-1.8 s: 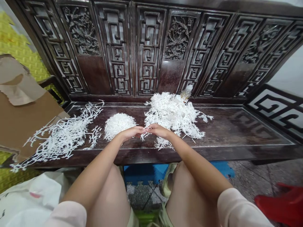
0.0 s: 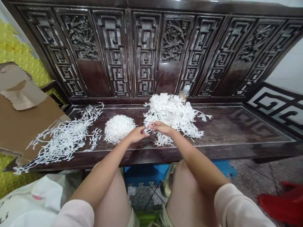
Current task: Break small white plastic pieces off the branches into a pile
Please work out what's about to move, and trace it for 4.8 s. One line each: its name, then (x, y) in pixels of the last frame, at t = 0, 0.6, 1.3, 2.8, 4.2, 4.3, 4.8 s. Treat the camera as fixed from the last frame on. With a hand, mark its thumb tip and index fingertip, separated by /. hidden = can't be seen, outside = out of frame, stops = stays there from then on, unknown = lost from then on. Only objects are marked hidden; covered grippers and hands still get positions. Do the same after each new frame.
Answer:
white plastic branch with leafy tips: (151, 130) (152, 129) (168, 130) (151, 129) (148, 130) (148, 130) (150, 128)
left hand: (150, 136)/(148, 132) (149, 132)/(148, 137) (130, 123)/(129, 126) (146, 124)/(147, 127) (139, 121)/(142, 118) (140, 125)/(145, 119) (143, 127)/(146, 120)
right hand: (149, 126)/(149, 128) (149, 126)/(149, 128) (170, 114)/(169, 115) (170, 110)/(174, 109) (148, 125)/(149, 129) (149, 123)/(150, 127) (152, 120)/(153, 125)

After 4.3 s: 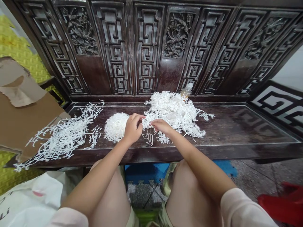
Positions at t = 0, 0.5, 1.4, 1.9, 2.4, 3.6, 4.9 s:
white plastic branch with leafy tips: (149, 129) (151, 127) (150, 127) (149, 126) (149, 127) (169, 128) (161, 131)
left hand: (141, 124)/(145, 118) (144, 126)/(147, 119) (143, 123)/(145, 116) (144, 123)/(142, 127) (137, 120)/(136, 127) unknown
right hand: (150, 122)/(150, 126) (152, 119)/(153, 124) (151, 121)/(147, 124) (149, 122)/(149, 128) (148, 123)/(154, 129) (174, 113)/(176, 121) (155, 127)/(157, 129)

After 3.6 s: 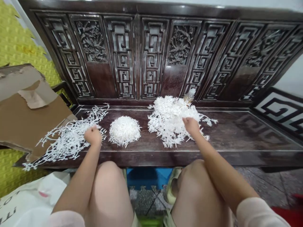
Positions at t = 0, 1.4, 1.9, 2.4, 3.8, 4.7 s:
white plastic branch with leafy tips: (175, 131) (164, 132) stops
right hand: (179, 117)/(181, 124) (159, 130)/(162, 132) (160, 132)/(162, 134) (161, 129)/(164, 133) (160, 126)/(161, 129) (148, 125)/(149, 128)

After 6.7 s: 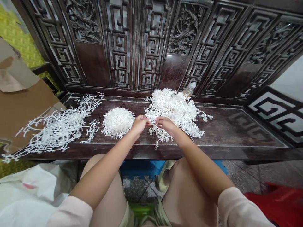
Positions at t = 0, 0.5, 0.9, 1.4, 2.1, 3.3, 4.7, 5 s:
left hand: (150, 119)/(148, 120) (152, 118)/(150, 123) (153, 120)/(152, 125) (151, 121)/(151, 125) (150, 119)/(149, 123) (151, 119)/(150, 122) (150, 118)/(149, 123) (149, 120)/(150, 124)
right hand: (155, 120)/(155, 121) (151, 122)/(151, 121) (153, 123)/(152, 122) (152, 122)/(151, 119) (152, 119)/(152, 114) (150, 121)/(150, 124) (151, 119)/(151, 122) (168, 117)/(167, 119)

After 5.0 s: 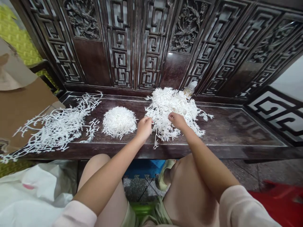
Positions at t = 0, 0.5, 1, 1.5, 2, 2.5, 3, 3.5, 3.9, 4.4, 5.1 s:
left hand: (151, 119)/(152, 123) (148, 113)/(150, 120) (151, 120)/(152, 128) (150, 119)/(152, 124) (149, 121)/(149, 126) (149, 115)/(149, 121) (153, 111)/(152, 122) (119, 108)/(120, 110) (126, 110)/(128, 111) (147, 122)/(147, 126) (93, 127)/(94, 128)
right hand: (169, 116)/(169, 118) (154, 122)/(154, 125) (152, 125)/(154, 128) (152, 124)/(152, 127) (150, 124)/(152, 128) (151, 121)/(152, 126) (159, 115)/(159, 119) (151, 122)/(151, 126) (150, 123)/(150, 127) (147, 124)/(148, 127) (150, 126)/(151, 128)

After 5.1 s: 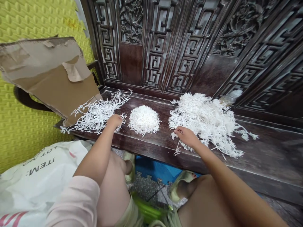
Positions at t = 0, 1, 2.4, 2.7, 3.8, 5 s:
white plastic branch with leafy tips: (182, 141) (182, 141) (182, 141) (182, 141) (198, 130) (196, 128)
short bare white plastic twigs: (119, 123) (118, 120) (109, 120) (114, 117) (121, 123) (121, 123)
left hand: (122, 120)/(122, 121) (126, 123)/(128, 121) (122, 122)/(120, 121) (126, 113)/(125, 112) (191, 123)/(189, 129) (181, 120)/(180, 117)
right hand: (175, 131)/(176, 134) (178, 131)/(179, 134) (183, 130)/(183, 133) (190, 130)/(187, 127) (208, 125)/(202, 125) (195, 128)/(195, 129)

